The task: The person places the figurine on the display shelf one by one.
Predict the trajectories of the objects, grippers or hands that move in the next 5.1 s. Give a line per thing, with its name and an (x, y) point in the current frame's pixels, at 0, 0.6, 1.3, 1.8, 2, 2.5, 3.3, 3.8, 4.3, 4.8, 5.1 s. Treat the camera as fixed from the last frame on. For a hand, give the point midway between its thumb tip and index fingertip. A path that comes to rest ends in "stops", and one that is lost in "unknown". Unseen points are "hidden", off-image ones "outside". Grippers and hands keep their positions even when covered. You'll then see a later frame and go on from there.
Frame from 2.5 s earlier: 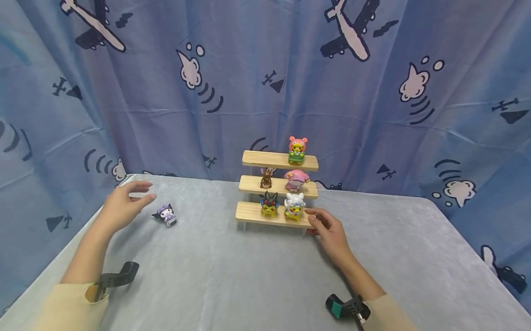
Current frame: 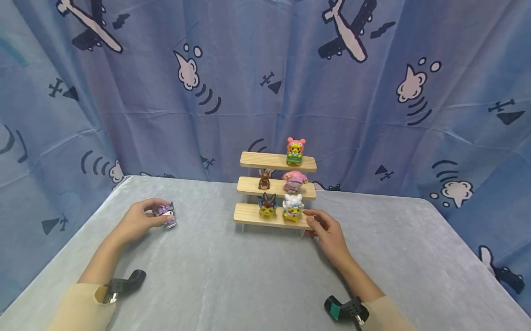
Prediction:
purple and black Kuromi figurine: (168, 215) (170, 214) (172, 212) (180, 206) (185, 202) (196, 189) (219, 163) (241, 147) (261, 145) (268, 144) (270, 144)
left hand: (182, 210) (185, 211) (187, 209) (195, 203) (201, 200) (211, 186) (235, 160) (257, 145) (277, 144) (284, 143) (285, 143)

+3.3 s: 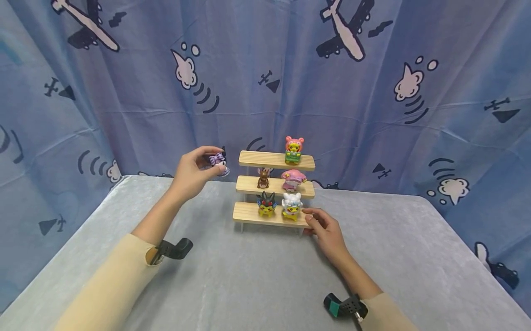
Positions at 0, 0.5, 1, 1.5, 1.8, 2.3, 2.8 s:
purple and black Kuromi figurine: (218, 163) (240, 147) (260, 145) (267, 143) (269, 143) (269, 149) (269, 149)
left hand: (233, 160) (256, 145) (275, 143) (283, 142) (284, 142) (284, 148) (284, 151)

